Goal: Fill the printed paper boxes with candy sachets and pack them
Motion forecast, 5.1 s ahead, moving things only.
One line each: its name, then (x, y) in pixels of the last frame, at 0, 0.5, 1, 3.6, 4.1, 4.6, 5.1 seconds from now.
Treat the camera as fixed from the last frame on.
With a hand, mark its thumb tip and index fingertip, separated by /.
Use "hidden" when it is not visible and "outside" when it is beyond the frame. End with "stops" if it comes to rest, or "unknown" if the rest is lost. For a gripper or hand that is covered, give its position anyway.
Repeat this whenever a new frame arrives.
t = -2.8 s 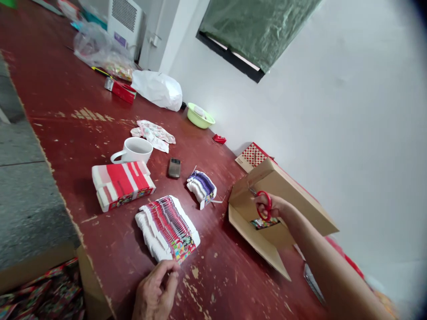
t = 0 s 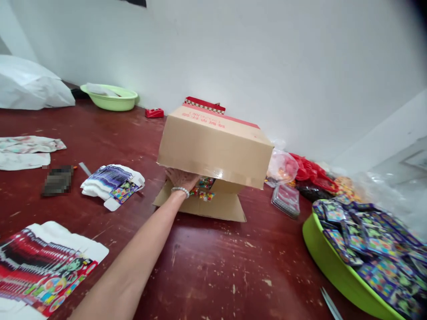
large cardboard candy carton: hidden hidden (214, 162) (219, 161) (221, 156) (233, 239) (233, 239)
heap of colorful candy sachets: hidden hidden (203, 188) (210, 230) (210, 228) (215, 243) (215, 243)

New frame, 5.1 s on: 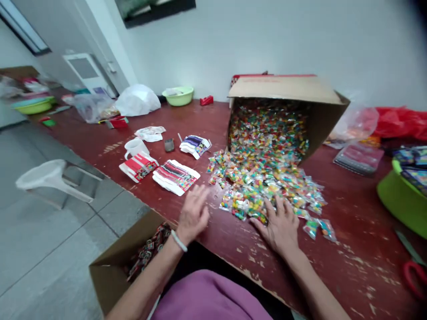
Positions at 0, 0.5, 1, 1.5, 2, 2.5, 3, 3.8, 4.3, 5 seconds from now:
red printed paper box: hidden (175, 180) (173, 179) (206, 200) (225, 264) (221, 246) (233, 243) (227, 254) (232, 247) (244, 241)
left hand: (205, 207)/(211, 189) (188, 188)/(182, 186) (187, 188)/(183, 181) (205, 202)/(199, 202) (230, 282)/(244, 288) (239, 258)/(239, 253) (234, 246)/(229, 222) (226, 229)/(236, 229) (229, 222)/(248, 236) unknown
right hand: (256, 219)/(268, 202) (254, 214)/(266, 200) (253, 214)/(266, 199) (252, 217)/(266, 201) (236, 227)/(231, 223) (229, 237)/(225, 235) (239, 232)/(238, 223) (238, 232)/(234, 234) (240, 228)/(237, 233) (250, 235)/(244, 231)

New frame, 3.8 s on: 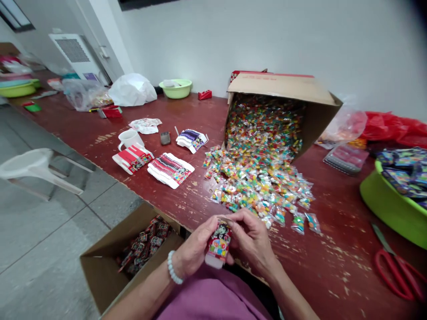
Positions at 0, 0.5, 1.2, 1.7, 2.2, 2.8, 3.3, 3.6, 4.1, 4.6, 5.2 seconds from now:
red printed paper box: (219, 241) (223, 235) (235, 230) (243, 254) (240, 246) (237, 235) (227, 232) (228, 234) (226, 239) (217, 237) (182, 235)
clear candy sachet: (312, 223) (312, 223) (312, 223) (312, 223) (313, 214) (241, 227) hidden hidden hidden hidden hidden
left hand: (218, 218)/(228, 219) (221, 212)/(238, 226) unknown
right hand: (230, 221)/(226, 223) (232, 217)/(228, 223) (240, 224)/(235, 220) (290, 219)/(285, 217) (318, 220)/(318, 221) (249, 227)/(244, 227) (245, 225)/(246, 219) (239, 224)/(238, 225) (235, 226)/(235, 230) (225, 231)/(223, 227) (193, 255)/(199, 214)

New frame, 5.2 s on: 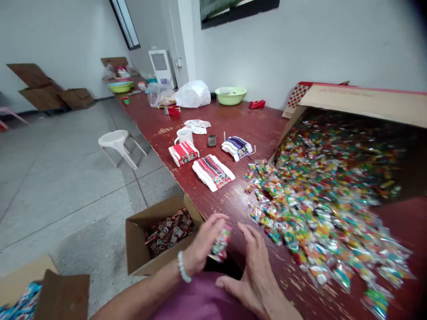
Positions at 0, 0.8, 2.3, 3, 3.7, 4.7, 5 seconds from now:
red printed paper box: hidden (211, 177) (261, 245) (260, 258) (256, 262) (256, 269) (251, 272)
left hand: (222, 220)/(226, 221) (218, 185)/(213, 180) (282, 275)/(278, 263) (271, 253)/(264, 235) (263, 235)/(274, 243) unknown
right hand: (225, 267)/(242, 228) (247, 241)/(248, 228) (264, 244)/(257, 233) (276, 240)/(271, 241) (275, 249)/(266, 245) (273, 251)/(266, 252) (323, 267)/(327, 259)

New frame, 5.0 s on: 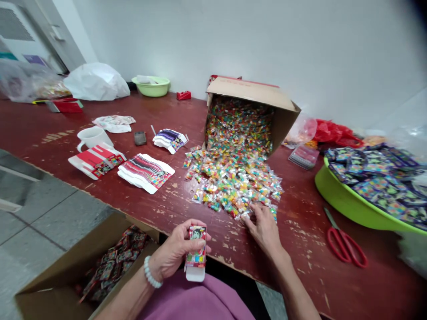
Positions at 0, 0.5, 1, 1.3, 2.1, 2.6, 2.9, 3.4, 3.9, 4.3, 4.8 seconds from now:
red printed paper box: (196, 250) (171, 275) (196, 238) (199, 238) (195, 241) (195, 244) (197, 244) (194, 246) (183, 241) hidden hidden
clear candy sachet: (245, 215) (245, 217) (207, 219) (207, 224) hidden hidden hidden hidden hidden hidden hidden
left hand: (208, 242)/(204, 228) (169, 278)/(176, 266) (204, 240)/(206, 229) (209, 241)/(210, 228) (198, 217)/(206, 218) (196, 213)/(210, 213) (197, 216)/(213, 214) (200, 219)/(211, 215) (183, 216)/(192, 213) (128, 214)/(123, 205) (158, 184)/(151, 179)
right hand: (247, 213)/(248, 206) (247, 214)/(250, 213) (215, 221)/(216, 221) (215, 227)/(210, 229) (210, 228)/(204, 227) (208, 230)/(203, 231) (203, 228)/(204, 229) (199, 239)/(197, 231) (182, 254)/(179, 220) (187, 235)/(189, 212) (193, 230)/(190, 216)

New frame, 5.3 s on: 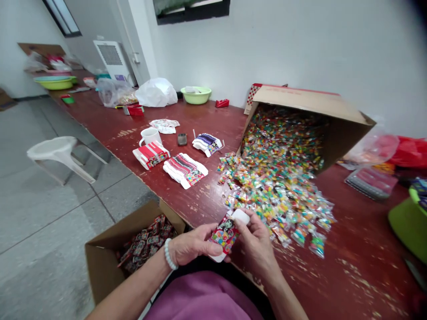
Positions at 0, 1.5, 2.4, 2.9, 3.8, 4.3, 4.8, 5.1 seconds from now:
red printed paper box: (225, 236) (236, 244) (232, 248) (228, 252) (214, 226) (238, 250) (238, 242) (232, 242)
clear candy sachet: hidden hidden hidden (285, 239) (286, 233) (256, 241) (247, 235) hidden
left hand: (224, 250)/(227, 243) (240, 234)/(242, 225) (234, 220)/(248, 250) (235, 227)/(245, 226) (220, 219)/(215, 211) (243, 265)/(248, 242) (243, 259)/(251, 239) (235, 218)/(247, 229)
right hand: (236, 219)/(235, 211) (247, 224)/(246, 229) (241, 230)/(239, 232) (240, 238)/(235, 241) (288, 235)/(290, 235) (261, 241)/(253, 232) (256, 232)/(249, 221) (260, 233)/(256, 230)

